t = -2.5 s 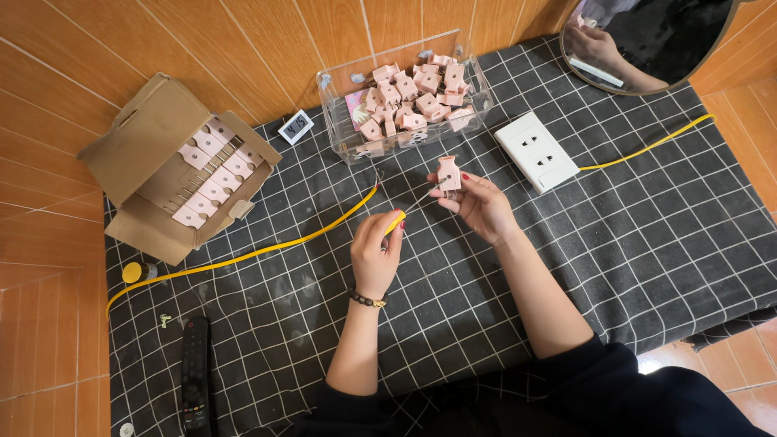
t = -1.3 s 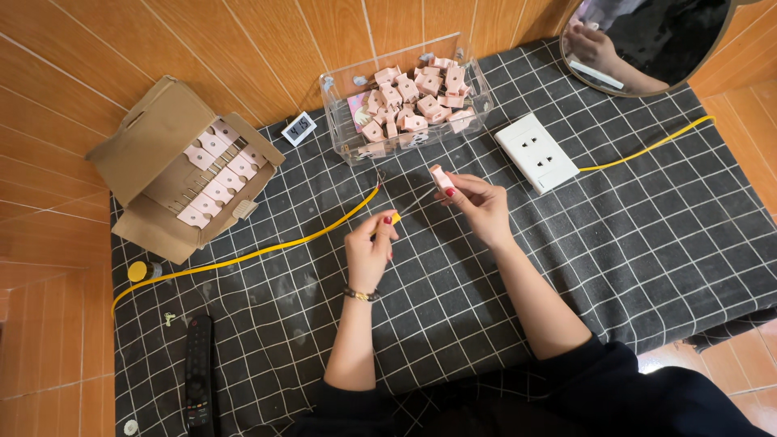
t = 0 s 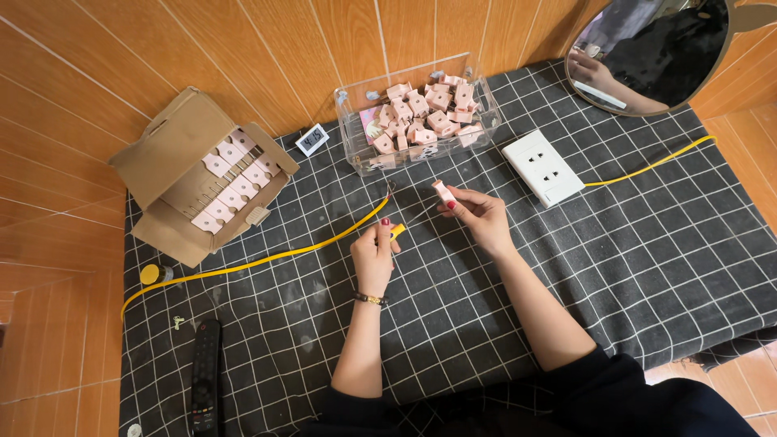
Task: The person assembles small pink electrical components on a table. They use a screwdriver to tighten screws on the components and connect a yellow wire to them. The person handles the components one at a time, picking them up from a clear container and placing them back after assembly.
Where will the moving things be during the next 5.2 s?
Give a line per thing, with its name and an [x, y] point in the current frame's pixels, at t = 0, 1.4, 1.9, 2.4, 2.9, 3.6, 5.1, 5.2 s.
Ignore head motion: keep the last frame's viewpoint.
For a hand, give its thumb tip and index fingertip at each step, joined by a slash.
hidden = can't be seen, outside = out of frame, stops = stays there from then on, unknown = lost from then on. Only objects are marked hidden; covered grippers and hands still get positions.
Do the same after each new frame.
pink plug shell half: [446, 192] [446, 191] [445, 193] [446, 192] [446, 192] [446, 192] [457, 190] [464, 187]
left hand: [387, 212]/[399, 220] [397, 222]/[400, 212] [388, 214]/[401, 217] [398, 217]/[405, 219] [407, 222]/[404, 210] [393, 215]/[399, 215] stops
right hand: [443, 198]/[444, 181] [443, 198]/[445, 181] [441, 199]/[443, 183] [441, 198]/[443, 182] [440, 197]/[443, 180] [440, 195]/[444, 178] [464, 184]/[462, 174] [476, 182]/[478, 170]

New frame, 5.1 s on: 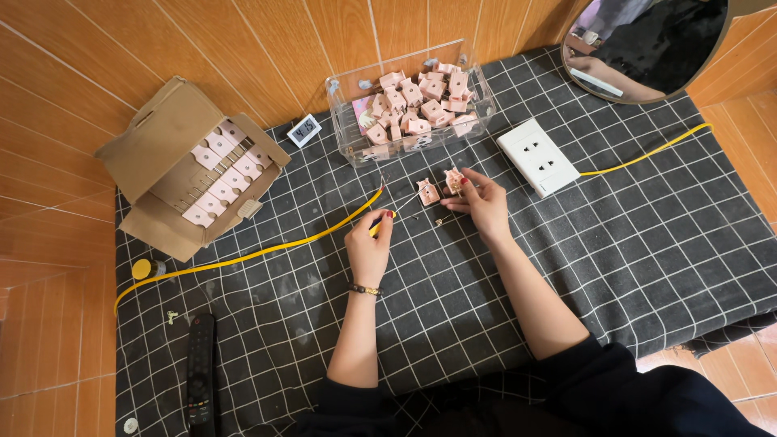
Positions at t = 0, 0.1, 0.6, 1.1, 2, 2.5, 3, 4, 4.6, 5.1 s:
pink plug shell half: [454, 180] [460, 176] [471, 175] [468, 181] [472, 181] [466, 177] [465, 176] [469, 171] stops
right hand: [461, 174]/[459, 164] [473, 171]/[475, 159] [474, 174]/[475, 161] [472, 182]/[468, 163] [469, 181]/[470, 165] [459, 191]/[456, 178] [456, 188]/[460, 167] [452, 197]/[447, 178] [443, 200]/[437, 184] [437, 195]/[437, 191]

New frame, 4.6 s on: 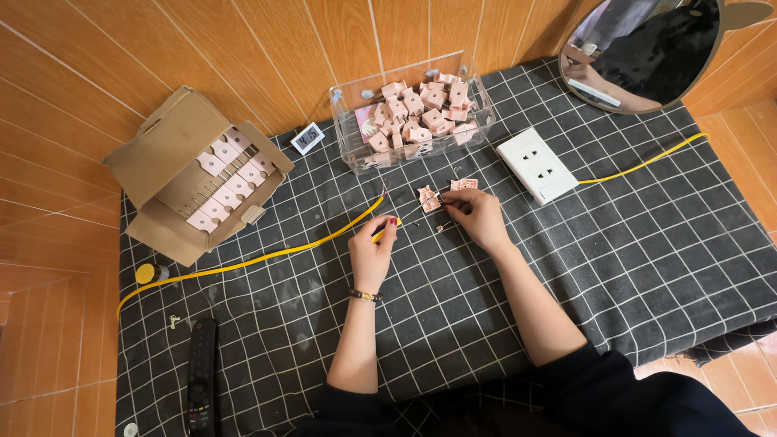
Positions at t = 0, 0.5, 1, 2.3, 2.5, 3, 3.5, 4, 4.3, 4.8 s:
pink plug shell half: [429, 199] [429, 200] [421, 177] stops
right hand: [444, 207]/[438, 192] [438, 203]/[437, 199] [452, 191]/[446, 195] [449, 192]/[443, 185] [448, 192]/[442, 187] [443, 194]/[440, 189] stops

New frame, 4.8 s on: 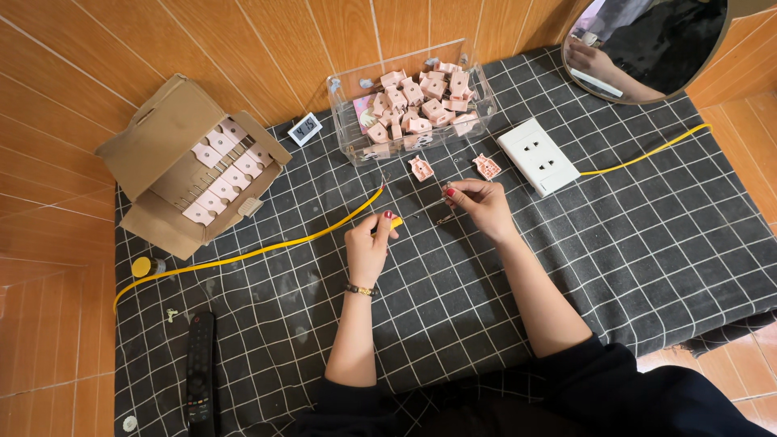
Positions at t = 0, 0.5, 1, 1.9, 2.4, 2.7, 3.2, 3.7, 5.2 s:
small metal plug prong: [446, 220] [446, 220] [443, 220] [450, 197] [443, 193] [453, 190] [453, 193] [447, 198] [447, 196]
left hand: [389, 206]/[397, 212] [382, 207]/[391, 210] [383, 210]/[391, 212] [384, 210]/[393, 211] [383, 209]/[391, 210] [384, 209]/[391, 208] [400, 219]/[398, 208] stops
right hand: [442, 186]/[439, 183] [444, 196]/[442, 192] [439, 212]/[441, 202] [444, 192]/[445, 182] [445, 194]/[443, 184] [454, 184]/[451, 175] [454, 186]/[448, 180] [449, 191]/[446, 188] [446, 188]/[445, 185]

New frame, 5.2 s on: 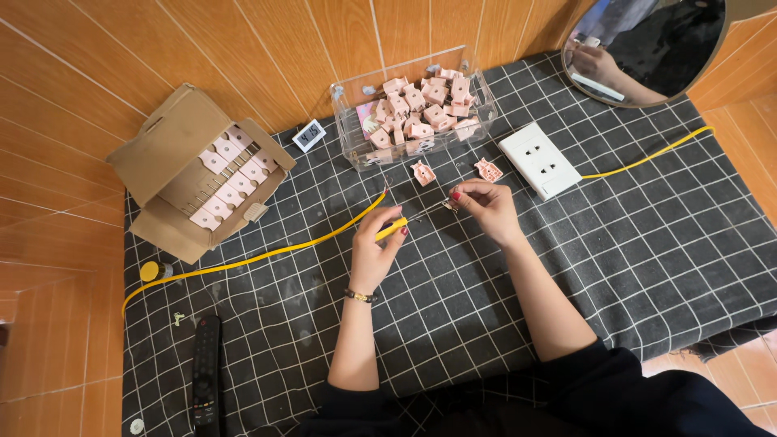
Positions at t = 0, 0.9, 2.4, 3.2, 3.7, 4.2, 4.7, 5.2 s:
yellow-handled screwdriver: [402, 223] [401, 223] [429, 251] stops
yellow cable with stripped end: [257, 259] [257, 259] [255, 259] [260, 272] [269, 272] [270, 271] [271, 274] [279, 262]
small metal plug prong: [449, 199] [450, 199] [463, 183] [444, 201] [431, 218] [432, 219] [428, 214] [459, 189]
left hand: [404, 225]/[401, 204] [393, 218]/[401, 214] [373, 219]/[367, 197] [391, 216]/[392, 206] [421, 228]/[426, 216] [423, 236]/[428, 224] [423, 236]/[425, 223] [430, 262]/[423, 245]
right hand: [449, 192]/[448, 189] [447, 194]/[447, 190] [463, 174]/[462, 172] [442, 193]/[441, 188] [427, 214]/[424, 206] [428, 214]/[427, 205] [426, 205]/[424, 200] [460, 175]/[460, 173]

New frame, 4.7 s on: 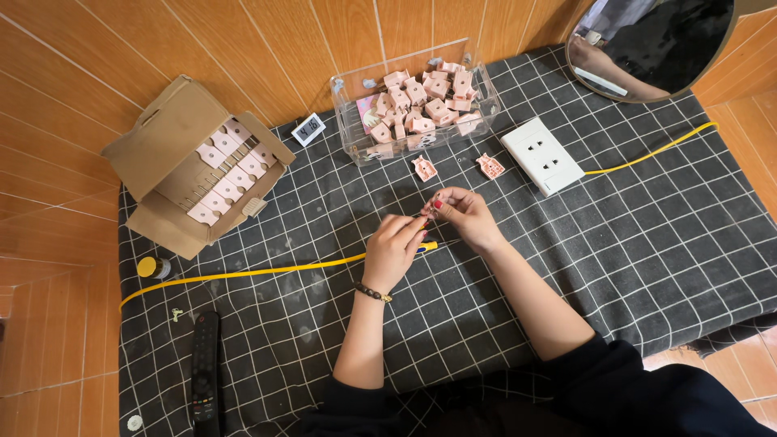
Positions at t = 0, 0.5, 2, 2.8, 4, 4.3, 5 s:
yellow-handled screwdriver: [431, 246] [431, 246] [392, 221] [398, 220] [404, 230] stops
small metal plug prong: [429, 209] [460, 184] [445, 199] [444, 197] [447, 191] stops
left hand: [423, 231]/[426, 218] [430, 258]/[423, 240] [391, 211]/[393, 215] [398, 219]/[403, 212] [415, 228]/[410, 221] [412, 231]/[411, 222] [408, 234]/[410, 223]
right hand: [427, 200]/[425, 195] [461, 170]/[461, 168] [437, 188]/[435, 182] [438, 189]/[436, 184] [447, 179]/[446, 175] [449, 176]/[445, 172] [446, 204]/[450, 200]

